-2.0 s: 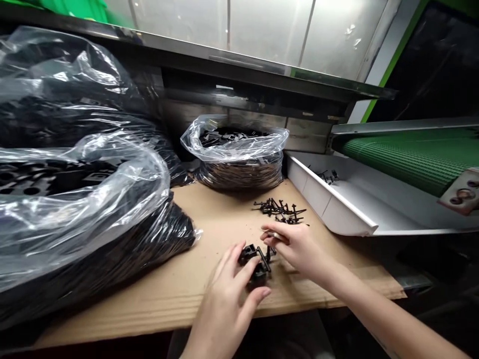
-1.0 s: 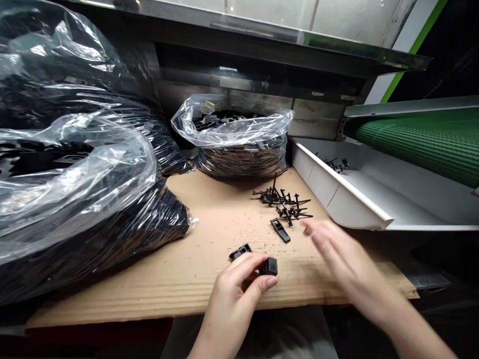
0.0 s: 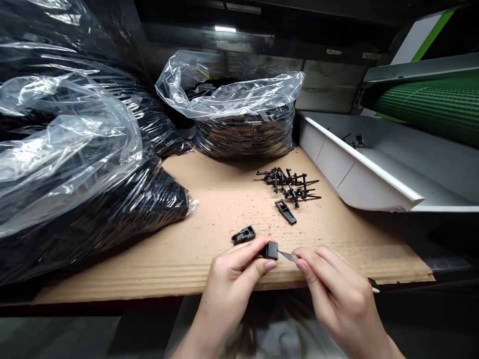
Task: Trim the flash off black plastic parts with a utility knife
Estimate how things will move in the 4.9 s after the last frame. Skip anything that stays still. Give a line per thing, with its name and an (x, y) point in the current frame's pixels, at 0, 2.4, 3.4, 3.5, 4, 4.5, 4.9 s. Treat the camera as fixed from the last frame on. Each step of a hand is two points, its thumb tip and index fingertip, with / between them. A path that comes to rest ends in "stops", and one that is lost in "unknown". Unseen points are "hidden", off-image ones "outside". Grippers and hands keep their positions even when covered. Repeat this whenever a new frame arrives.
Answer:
utility knife: (290, 257) (355, 269) (291, 258) (291, 258) (279, 304) (292, 265) (289, 266)
black plastic block part: (243, 235) (260, 252) (278, 260) (279, 261) (279, 253) (276, 258) (278, 260)
left hand: (272, 263)/(279, 245) (260, 265)/(259, 248) (272, 270)/(289, 249) (272, 269)/(289, 248) (274, 262)/(285, 245) (272, 268)/(282, 252) (273, 267)/(286, 252)
right hand: (305, 257)/(293, 253) (341, 276)/(336, 250) (296, 261)/(291, 279) (296, 262)/(292, 281) (291, 291)/(287, 317) (294, 270)/(280, 276) (294, 273)/(284, 284)

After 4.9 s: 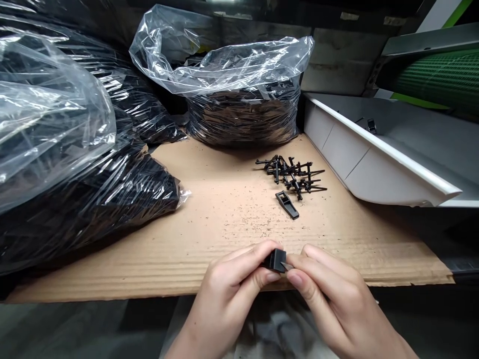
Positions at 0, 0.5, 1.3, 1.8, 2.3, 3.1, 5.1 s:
utility knife: (289, 267) (324, 258) (295, 261) (286, 257) (282, 272) (290, 272) hidden
black plastic block part: (276, 260) (281, 270) (268, 256) (266, 257) (266, 265) (277, 279) hidden
left hand: (270, 268)/(286, 252) (279, 277)/(291, 261) (269, 265)/(283, 253) (268, 265)/(282, 264) (266, 271)/(278, 283) (265, 282)/(290, 277) unknown
right hand: (294, 277)/(282, 288) (320, 273)/(307, 253) (307, 273)/(298, 278) (296, 268)/(289, 276) (281, 271)/(290, 310) (294, 273)/(303, 316) unknown

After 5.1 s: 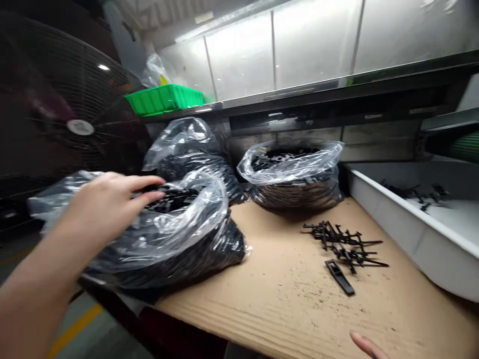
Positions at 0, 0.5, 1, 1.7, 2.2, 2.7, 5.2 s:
utility knife: hidden (363, 292) (337, 315) (332, 325) (333, 304) (335, 327) outside
flat black plastic lever: (340, 277) (333, 273) (314, 310) (317, 315) (318, 317) (318, 317) hidden

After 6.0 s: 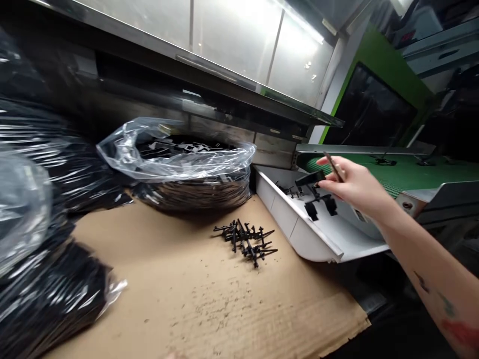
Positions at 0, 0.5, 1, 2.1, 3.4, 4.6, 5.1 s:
utility knife: (335, 169) (256, 280) outside outside outside outside outside
black plastic sprue: (318, 195) (205, 310) (200, 306) (241, 275) stops
black plastic block part: (330, 205) outside outside outside outside outside outside
black plastic block part: (311, 210) (181, 328) hidden (174, 347) stops
flat black plastic lever: (309, 179) (232, 315) (255, 309) (236, 310) stops
right hand: (318, 183)/(315, 168) (249, 293)/(229, 300) (191, 348)/(180, 352) outside outside outside outside

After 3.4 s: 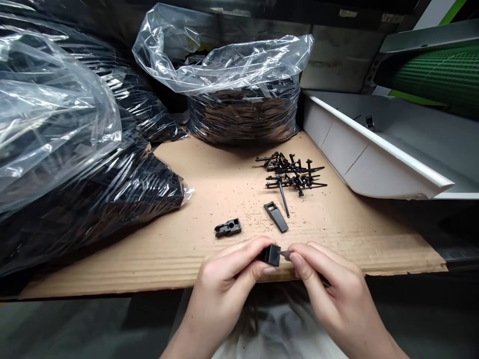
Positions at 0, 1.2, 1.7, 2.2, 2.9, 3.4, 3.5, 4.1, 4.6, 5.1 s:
utility knife: (287, 254) (292, 257) (284, 257) (294, 298) (289, 269) (305, 287) (303, 282) (288, 280) (299, 266) (286, 258)
black plastic block part: (270, 254) (263, 256) (267, 257) (271, 267) (274, 276) (274, 275) (275, 277) (274, 281) (269, 250) (271, 252)
left hand: (264, 262)/(279, 244) (269, 263)/(277, 262) (269, 264)/(283, 257) (268, 271)/(287, 266) (263, 279)/(283, 271) (268, 277)/(285, 269) (267, 279)/(287, 270) (272, 282)/(290, 273) (272, 265)/(274, 246) (276, 263)/(277, 239)
right hand: (296, 259)/(286, 265) (304, 270)/(288, 255) (297, 269)/(279, 264) (290, 294)/(293, 333) (290, 272)/(293, 304) (308, 297)/(296, 302) (316, 296)/(299, 291) (303, 286)/(286, 302) (305, 280)/(288, 259) (296, 273)/(282, 255)

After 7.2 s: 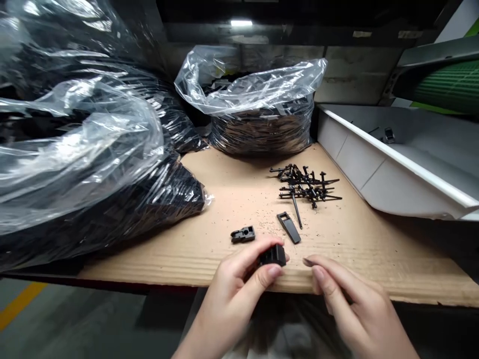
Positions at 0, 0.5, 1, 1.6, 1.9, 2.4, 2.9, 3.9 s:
utility knife: (309, 262) (317, 272) (325, 283) (298, 264) (308, 251) (296, 258) (310, 274) (302, 258)
black plastic block part: (242, 235) (242, 235) (252, 236) (281, 253) (284, 260) (282, 259) (279, 254) (282, 256)

